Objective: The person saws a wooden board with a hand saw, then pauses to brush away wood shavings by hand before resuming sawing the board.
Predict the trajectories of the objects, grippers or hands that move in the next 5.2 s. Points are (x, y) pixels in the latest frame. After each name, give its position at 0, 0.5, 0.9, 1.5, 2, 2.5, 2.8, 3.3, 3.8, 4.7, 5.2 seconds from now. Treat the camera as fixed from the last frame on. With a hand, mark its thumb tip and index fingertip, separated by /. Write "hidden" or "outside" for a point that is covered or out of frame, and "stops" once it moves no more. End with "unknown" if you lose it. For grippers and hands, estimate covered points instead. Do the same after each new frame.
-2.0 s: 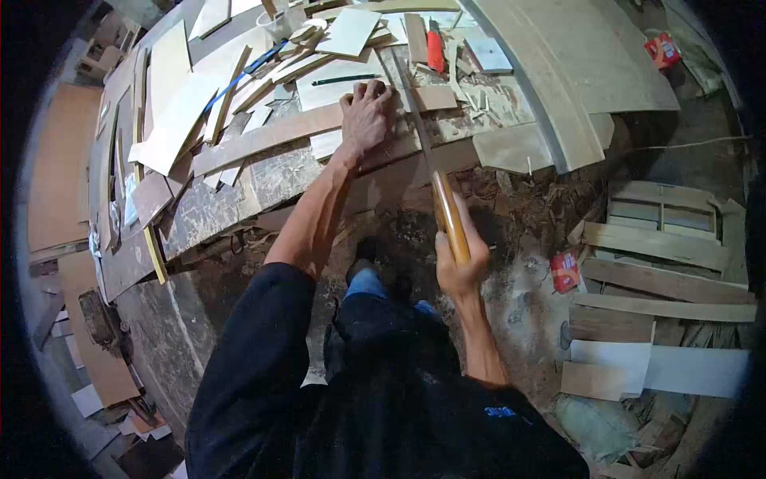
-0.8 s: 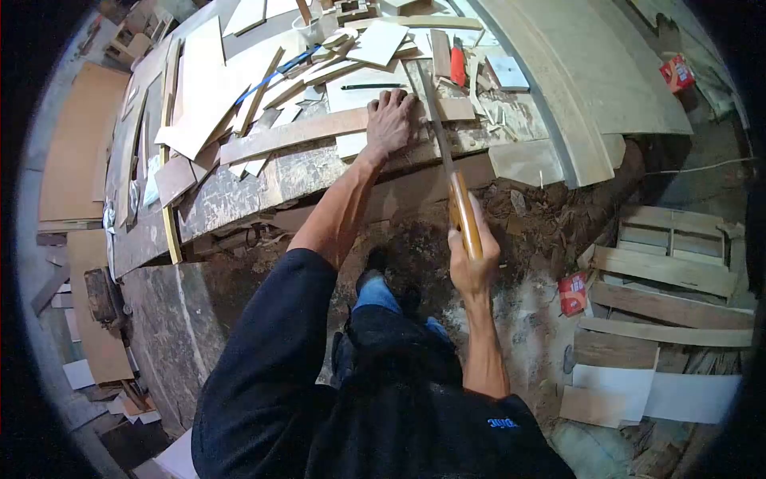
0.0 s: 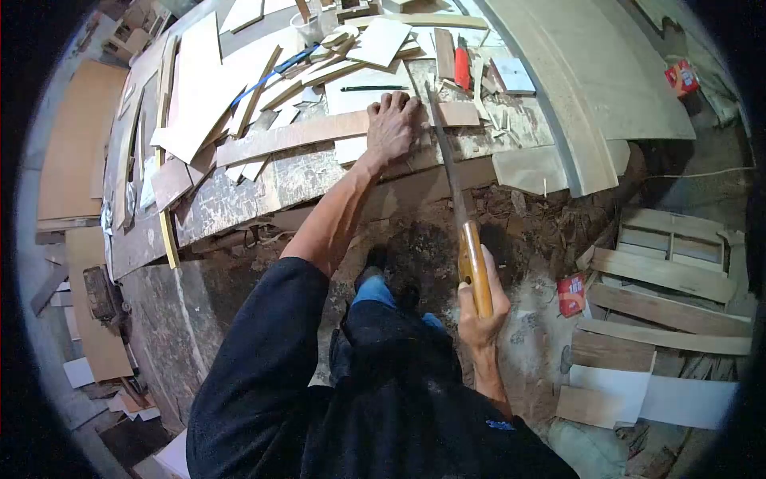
hand saw with wooden handle: (466, 219) (459, 199) (461, 202) (461, 202) (462, 213) (465, 223) (454, 186) (464, 224) (465, 214) (455, 175) (455, 186)
right hand: (472, 278)/(485, 239) (467, 260)/(480, 224) (466, 265)/(481, 229) (466, 261)/(482, 227) (466, 275)/(481, 239) (468, 285)/(481, 248) (461, 247)/(474, 209) (467, 290)/(479, 252) (466, 277)/(480, 237) (460, 241)/(472, 202) (457, 244)/(471, 207)

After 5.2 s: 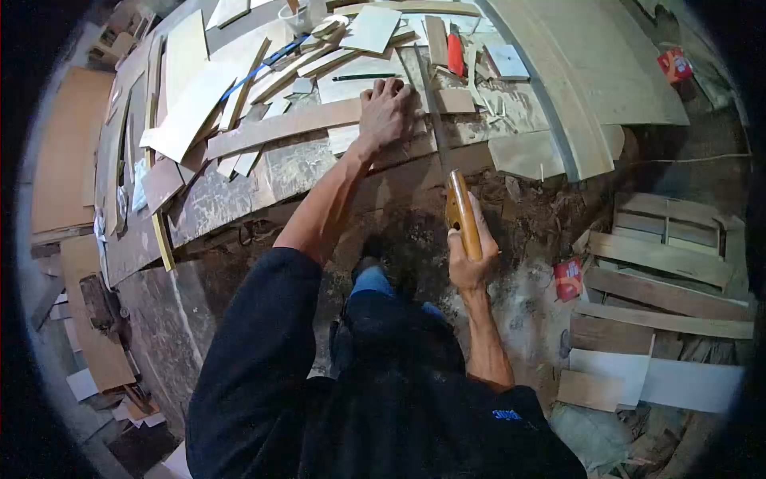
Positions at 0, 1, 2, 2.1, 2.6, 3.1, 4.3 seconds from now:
hand saw with wooden handle: (454, 172) (454, 172) (463, 194) (465, 198) (463, 181) (460, 171) (463, 199)
right hand: (458, 231)/(471, 193) (459, 228)/(473, 195) (469, 253)/(483, 217) (473, 258)/(487, 222) (471, 245)/(481, 205) (467, 232)/(480, 192) (471, 258)/(483, 221)

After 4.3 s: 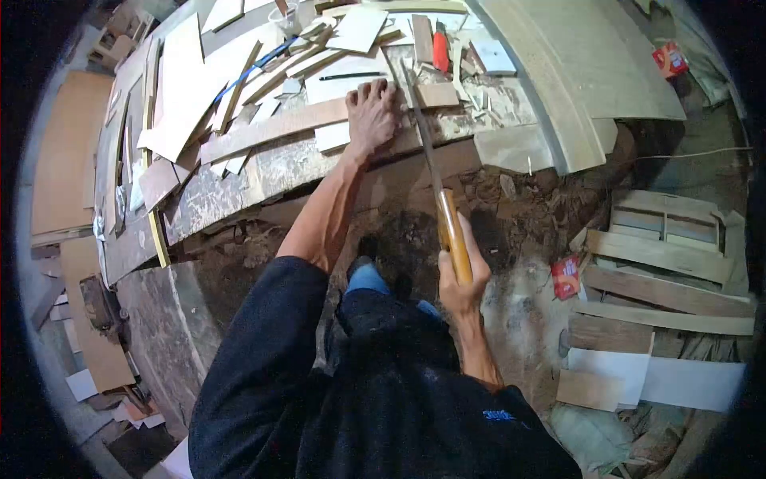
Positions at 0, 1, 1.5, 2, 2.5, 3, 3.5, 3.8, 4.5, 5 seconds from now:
hand saw with wooden handle: (443, 190) (446, 197) (443, 174) (439, 159) (440, 162) (448, 186) (454, 198) (457, 203) (453, 185) (459, 189)
left hand: (395, 108)/(394, 82) (401, 106)/(394, 84) (401, 105)/(394, 84) (398, 105)/(392, 84) (402, 106)/(391, 85) (397, 105)/(390, 85) (402, 104)/(388, 84) (396, 105)/(387, 87) (401, 95)/(391, 85) (401, 82)/(389, 88)
right hand: (452, 250)/(463, 212) (454, 258)/(465, 219) (452, 230)/(463, 193) (447, 219)/(459, 181) (444, 222)/(459, 185) (454, 245)/(468, 209) (463, 264)/(480, 229) (466, 267)/(482, 232) (461, 248)/(476, 214) (468, 251)/(482, 217)

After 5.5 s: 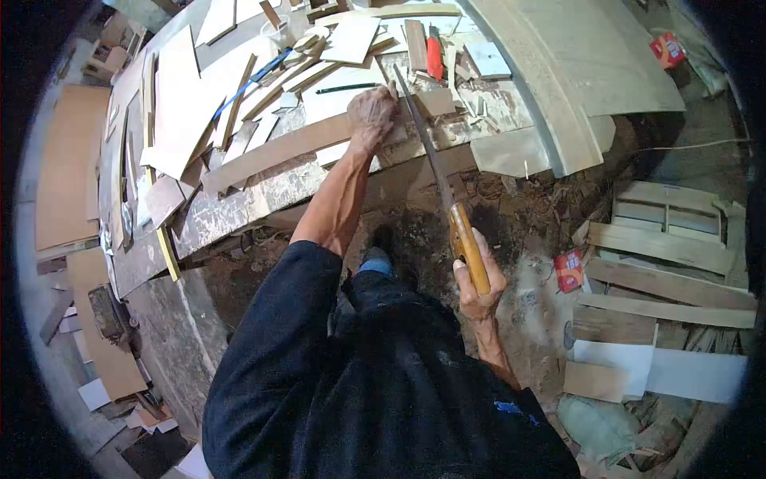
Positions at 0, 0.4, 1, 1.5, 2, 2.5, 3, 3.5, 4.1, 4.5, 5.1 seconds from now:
hand saw with wooden handle: (454, 204) (450, 206) (442, 189) (440, 198) (433, 171) (444, 219) (429, 167) (433, 171) (447, 229) (439, 199) (445, 212)
left hand: (394, 85)/(385, 100) (398, 85)/(387, 104) (392, 100)/(388, 99) (389, 100)/(389, 99) (393, 91)/(386, 91) (392, 100)/(389, 98) (399, 100)/(390, 94) (390, 91)/(388, 95) stops
right hand: (463, 263)/(475, 231) (459, 264)/(472, 233) (451, 247)/(463, 213) (450, 256)/(460, 224) (444, 226)/(454, 190) (452, 278)/(462, 245) (444, 225)/(451, 187) (443, 250)/(451, 212) (452, 284)/(466, 249) (449, 263)/(460, 227) (453, 273)/(464, 238)

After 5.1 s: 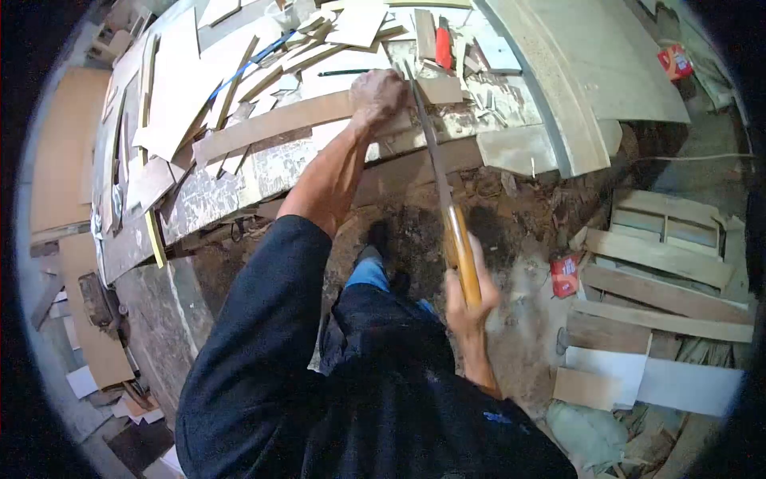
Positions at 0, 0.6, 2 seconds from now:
hand saw with wooden handle: (450, 205) (459, 210) (458, 218)
right hand: (456, 271)/(469, 234) (462, 268)/(474, 231) (460, 283)/(478, 249)

